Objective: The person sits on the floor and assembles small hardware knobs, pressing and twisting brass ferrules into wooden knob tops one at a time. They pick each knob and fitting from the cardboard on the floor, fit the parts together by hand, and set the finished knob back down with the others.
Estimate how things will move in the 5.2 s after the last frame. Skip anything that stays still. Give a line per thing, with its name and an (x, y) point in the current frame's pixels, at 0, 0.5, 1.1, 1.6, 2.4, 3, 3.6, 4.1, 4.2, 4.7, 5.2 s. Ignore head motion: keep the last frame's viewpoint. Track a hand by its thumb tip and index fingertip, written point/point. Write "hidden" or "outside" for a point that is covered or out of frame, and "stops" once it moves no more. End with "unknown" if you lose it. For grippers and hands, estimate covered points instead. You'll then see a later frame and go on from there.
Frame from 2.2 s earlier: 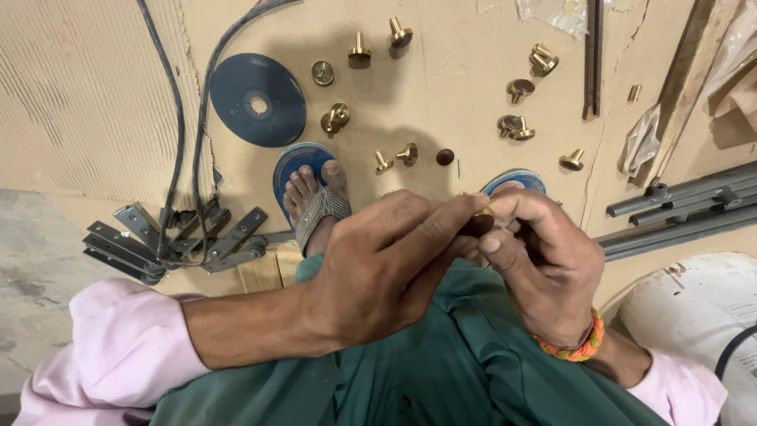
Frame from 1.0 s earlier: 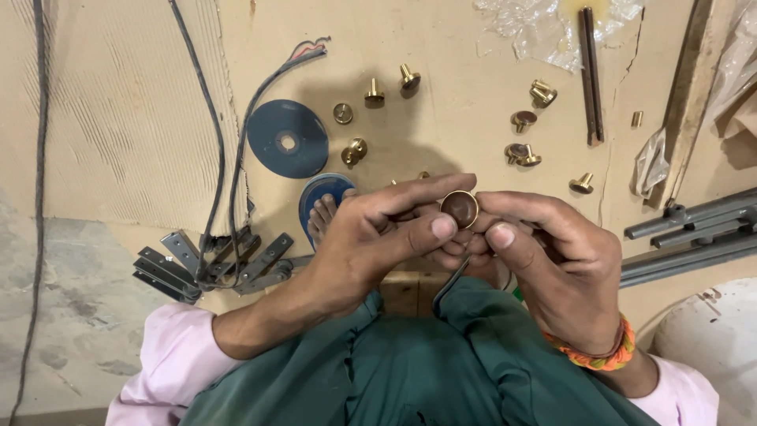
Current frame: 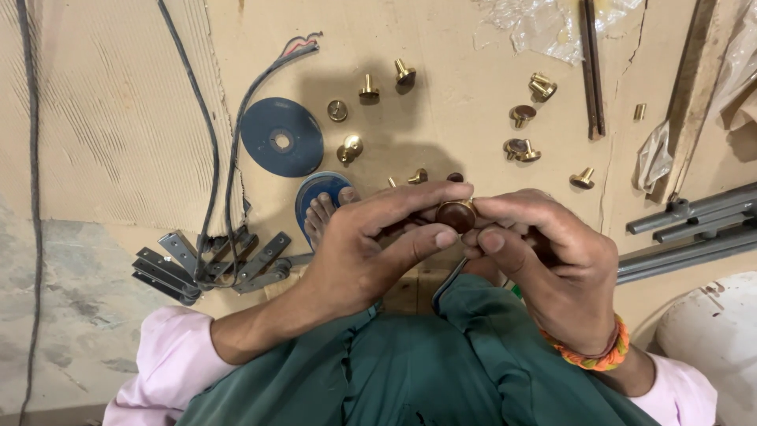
brass knob with stem: (455, 213) (468, 222) (459, 226) (453, 237) (462, 241) (459, 244) (461, 242) (460, 237) (460, 235) (462, 243) (463, 245)
round dark wooden knob top: (454, 218) (468, 227) (468, 226) (465, 236) (472, 240) (472, 242) (471, 244) (484, 249) (491, 249) (475, 247) hidden
left hand: (445, 241)/(462, 189) (453, 253)/(464, 191) (453, 257)/(461, 194) (449, 264)/(458, 202) (456, 270)/(467, 208) (446, 268)/(465, 214) (450, 266)/(469, 214) (444, 256)/(468, 214) (443, 256)/(466, 213) (445, 258)/(471, 217) (446, 264)/(469, 225)
right hand: (491, 237)/(483, 203) (495, 237)/(492, 207) (488, 234)/(491, 213) (490, 245)/(488, 226) (488, 246)/(495, 218) (479, 253)/(477, 229) (482, 255)/(487, 229) (482, 262)/(492, 228) (481, 261)/(496, 225) (478, 259)/(489, 226) (483, 258)/(489, 230)

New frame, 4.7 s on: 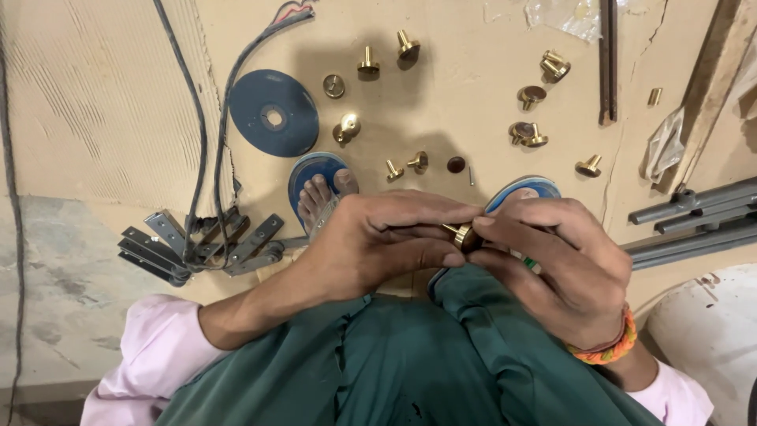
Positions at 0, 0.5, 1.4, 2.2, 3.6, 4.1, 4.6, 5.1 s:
brass knob with stem: (461, 235) (463, 238) (459, 225) (463, 217) (470, 219) (462, 217) (466, 196) (464, 194)
round dark wooden knob top: (474, 240) hidden hidden (467, 226) hidden hidden (466, 208) (464, 201)
left hand: (443, 252)/(472, 208) (443, 259)/(470, 217) (442, 247)/(471, 207) (444, 231)/(474, 202) (454, 243)/(479, 213) (448, 237)/(471, 215) (443, 213)/(476, 181) (434, 199)/(478, 180)
right hand: (477, 252)/(491, 219) (483, 252)/(490, 223) (474, 238)/(480, 219) (474, 240)/(524, 239) (489, 243)/(496, 231) (486, 237)/(490, 224) (494, 217)/(491, 189) (489, 232)/(492, 184)

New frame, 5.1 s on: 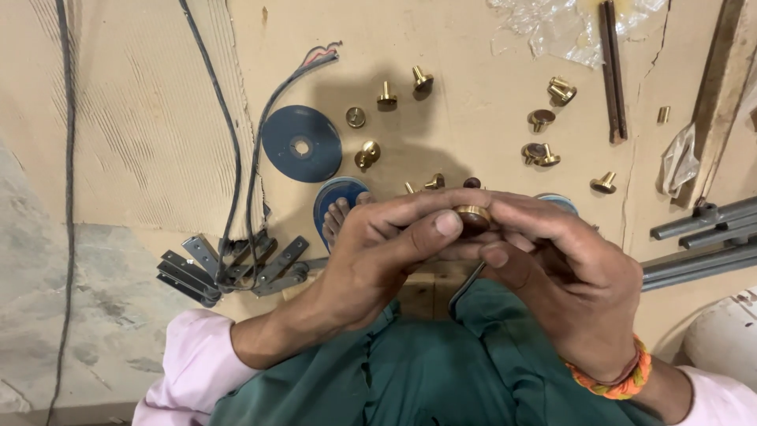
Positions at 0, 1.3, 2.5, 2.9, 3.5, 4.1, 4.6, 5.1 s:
brass knob with stem: (472, 215) (482, 232) stops
round dark wooden knob top: (472, 222) (489, 236) (488, 239) hidden hidden hidden hidden hidden
left hand: (443, 221)/(485, 202) (450, 260)/(468, 211) (456, 266)/(462, 227) (458, 265)/(469, 218) (459, 268)/(469, 228) stops

